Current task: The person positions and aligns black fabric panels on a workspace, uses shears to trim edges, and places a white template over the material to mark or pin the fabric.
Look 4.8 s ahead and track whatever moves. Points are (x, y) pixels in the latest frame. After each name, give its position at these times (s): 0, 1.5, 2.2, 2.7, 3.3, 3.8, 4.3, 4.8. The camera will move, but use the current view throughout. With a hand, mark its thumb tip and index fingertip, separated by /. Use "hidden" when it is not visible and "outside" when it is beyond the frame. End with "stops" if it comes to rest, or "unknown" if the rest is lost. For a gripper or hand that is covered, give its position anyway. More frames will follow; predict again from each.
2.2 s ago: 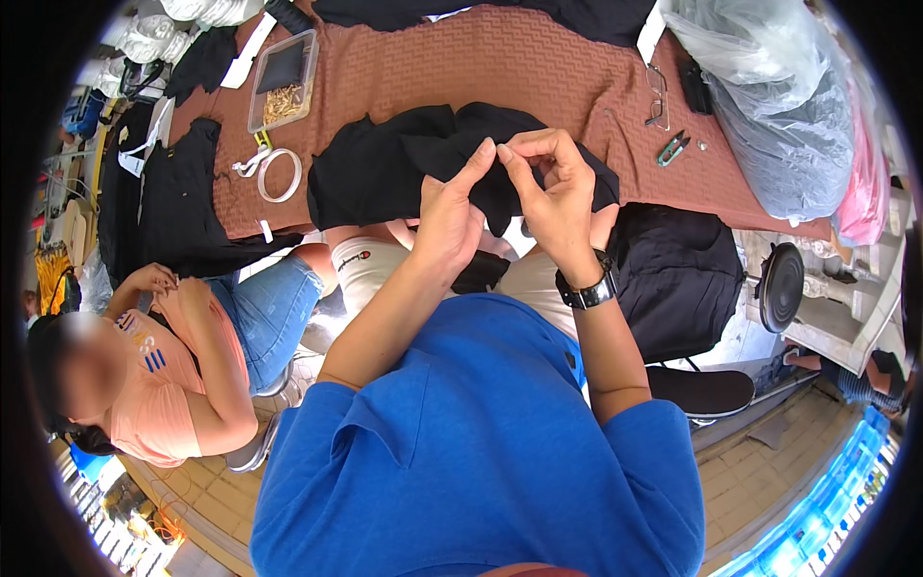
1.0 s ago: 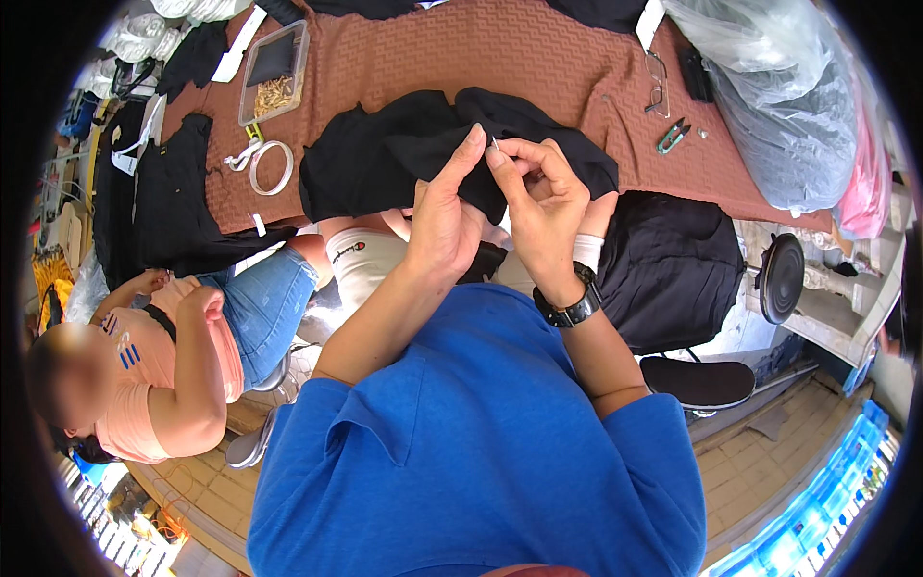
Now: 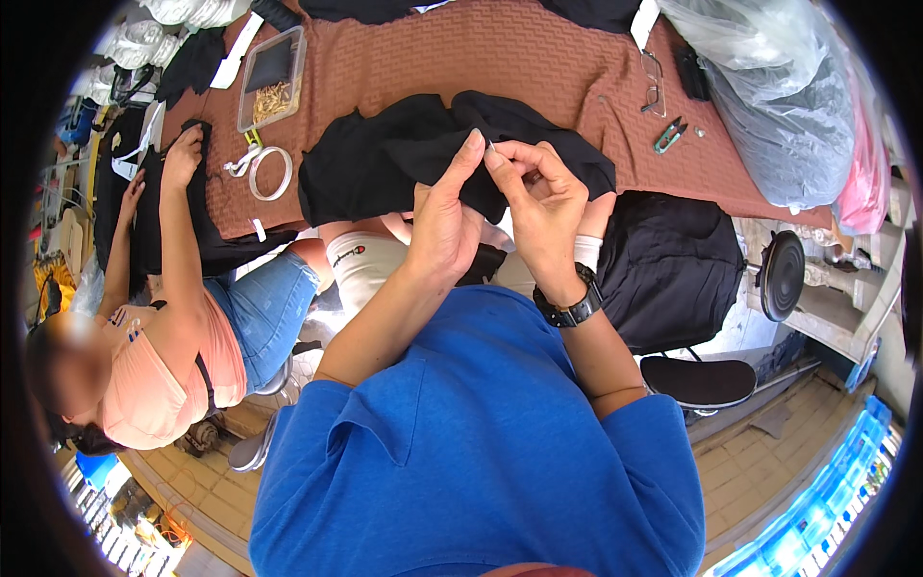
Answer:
left hand: (465, 133)/(497, 144) (468, 138)/(487, 143) (458, 138)/(485, 138) (464, 137)/(488, 137) (466, 137)/(483, 134) stops

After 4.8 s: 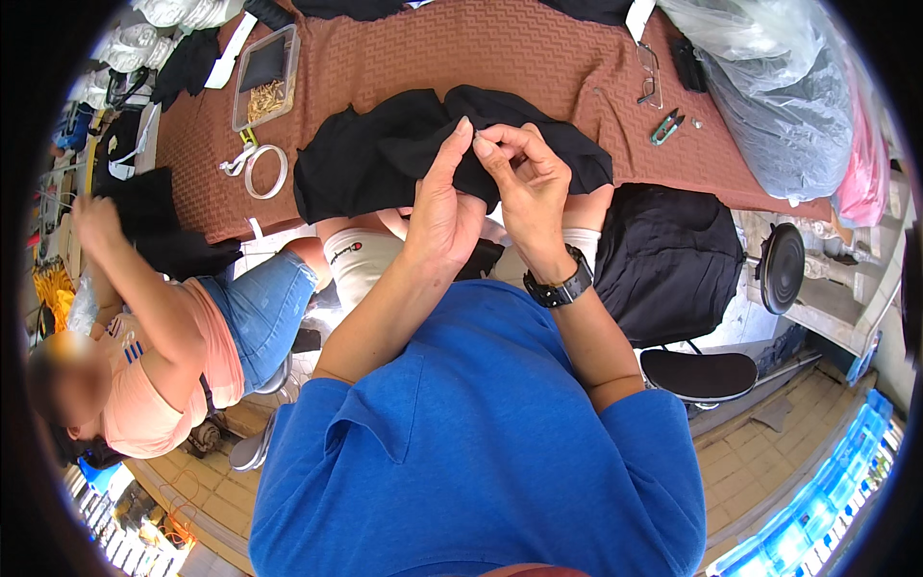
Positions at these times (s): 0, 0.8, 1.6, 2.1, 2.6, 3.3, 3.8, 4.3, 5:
black fabric garment: (411, 143) (411, 141) (408, 145) (414, 145) (421, 145) (428, 146) (429, 145) (428, 145) (448, 145)
sewing needle: (479, 136) (475, 130) (470, 127) (477, 139) (484, 135) (497, 142) (502, 145) (491, 120) (422, 66)
left hand: (459, 130)/(470, 124) (455, 123)/(471, 118) (457, 131)/(467, 124) (466, 138)/(470, 134) (481, 146)/(478, 138) (493, 155)/(488, 147) (498, 161)/(490, 150) (482, 133)/(483, 131) (432, 73)/(442, 73)
right hand: (476, 146)/(478, 132) (473, 149)/(479, 127) (488, 147)/(492, 133) (507, 161)/(496, 154) (518, 157)/(515, 161) (515, 121)/(520, 119) (515, 123)/(519, 123) (499, 167)/(506, 166) (514, 246)/(503, 250)

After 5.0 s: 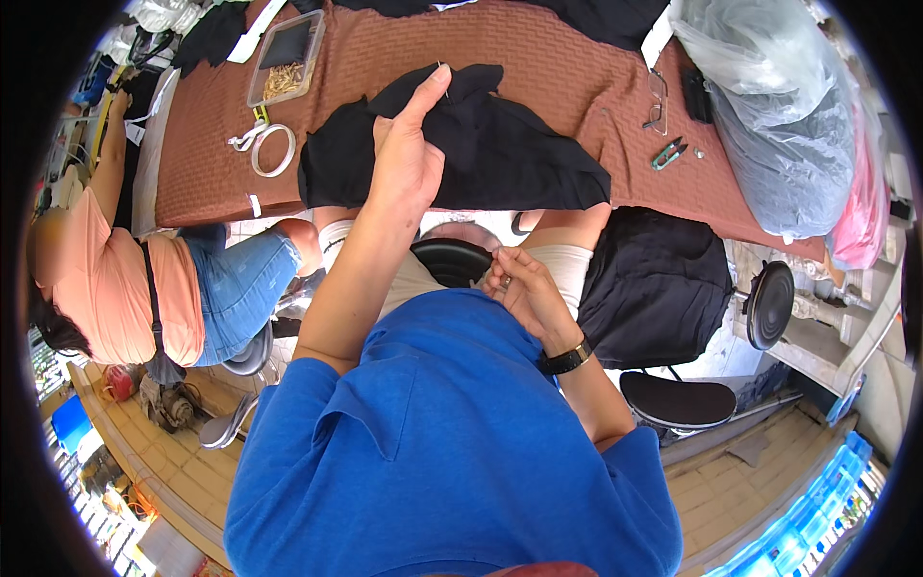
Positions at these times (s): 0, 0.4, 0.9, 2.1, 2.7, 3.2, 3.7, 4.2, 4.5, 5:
black fabric garment: (454, 144) (430, 141) (428, 144) (445, 153) (444, 157) (440, 159) (443, 158) (436, 155) stops
sewing needle: (440, 65) (493, 125) (495, 133) hidden hidden hidden hidden (512, 161) (503, 169) (505, 167)
left hand: (449, 73)/(458, 74) (489, 130)/(491, 126) (489, 150)/(487, 147) (488, 202)/(480, 188) (486, 198)/(478, 193) (488, 193)/(497, 188) (488, 174)/(506, 177) (480, 166)/(507, 167) (479, 168)/(504, 168) (482, 172)/(499, 175)
right hand: (507, 253)/(495, 256) (507, 185)/(532, 162) (496, 161)/(501, 145) (890, 171)/(873, 143) (899, 202)/(893, 207) (893, 199)/(874, 173) (801, 130)/(804, 117) (536, 172)/(532, 161) (521, 187)/(517, 169) (522, 188)/(516, 170)

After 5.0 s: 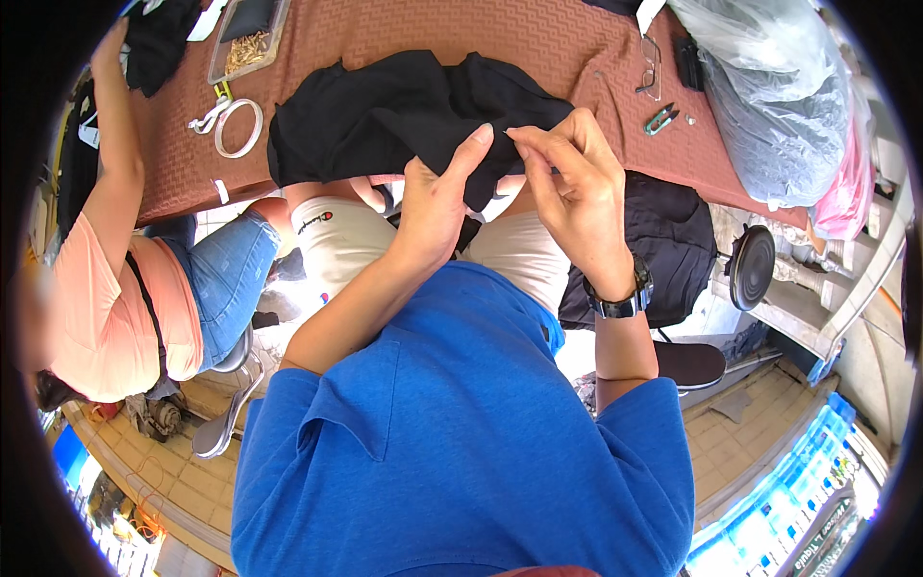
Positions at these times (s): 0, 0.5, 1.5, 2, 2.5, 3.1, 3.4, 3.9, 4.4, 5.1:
left hand: (481, 137)/(498, 139) (489, 129)/(503, 144) (474, 127)/(500, 127) (480, 124)/(499, 140) (494, 126)/(499, 124) (475, 119)/(488, 131) (452, 119)/(479, 124) (466, 168)/(453, 138) (431, 108)/(455, 90) (381, 82)/(420, 81)
right hand: (526, 154)/(520, 134) (523, 142)/(529, 120) (524, 149)/(519, 132) (527, 142)/(521, 127) (512, 124)/(528, 119) (520, 128)/(520, 114) (532, 167)/(546, 110) (533, 128)/(533, 110) (492, 63)/(492, 58) (488, 119)/(487, 110)

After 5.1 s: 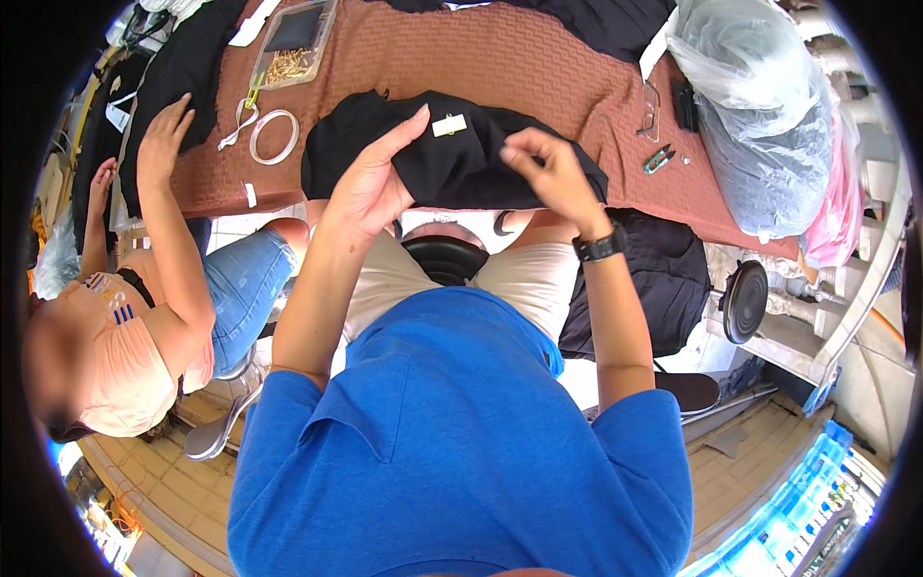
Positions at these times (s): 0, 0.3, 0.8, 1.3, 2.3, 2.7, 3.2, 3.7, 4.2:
black fabric garment: (453, 153) (456, 155) (439, 143) (444, 145) (464, 157) (466, 146) (469, 156) (441, 142) (435, 141)
left hand: (422, 111)/(453, 114) (450, 122)/(463, 121) (465, 135)/(472, 135) (472, 145)/(473, 145) (461, 101)/(479, 104) (457, 69)/(466, 63) (484, 109)/(496, 103) (486, 118)/(498, 122) (476, 121)/(488, 116)
right hand: (506, 154)/(505, 146) (557, 87)/(566, 71) (497, 149)/(499, 143) (818, 431)/(824, 415) (783, 553)/(787, 550) (773, 559)/(778, 554) (573, 194)/(577, 181) (502, 151)/(508, 138) (497, 148)/(502, 135)

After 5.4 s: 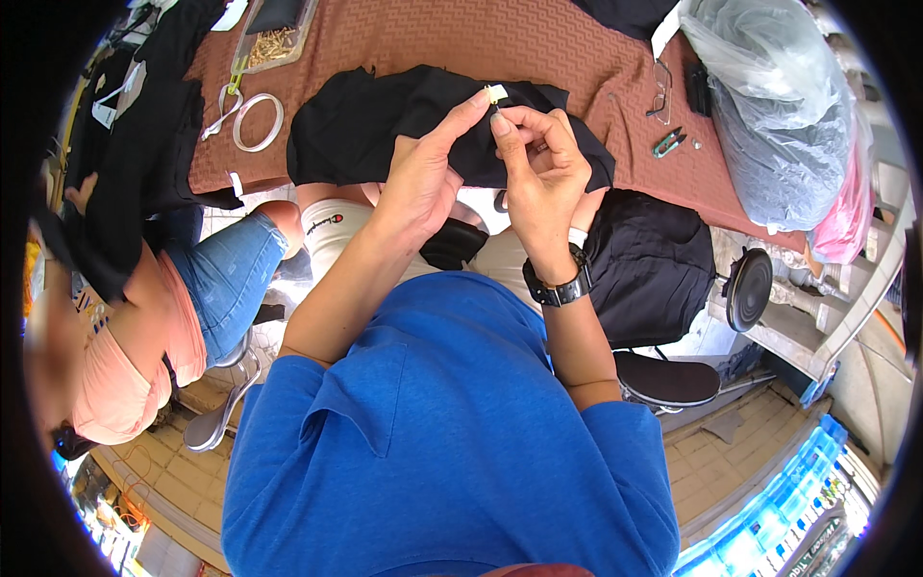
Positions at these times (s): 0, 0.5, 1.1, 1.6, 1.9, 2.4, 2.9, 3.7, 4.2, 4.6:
black fabric garment: (425, 121) (428, 123) (431, 123) (432, 122) (431, 121) (437, 121) (453, 132) (426, 118) stops
left hand: (476, 98)/(491, 105) (478, 100)/(492, 103) (482, 106)/(491, 101) (485, 108)/(493, 104) (481, 107)/(487, 100) (487, 109)/(487, 94) (456, 86)/(448, 88) (475, 99)/(485, 90) (480, 101)/(493, 91) (484, 100)/(493, 93)

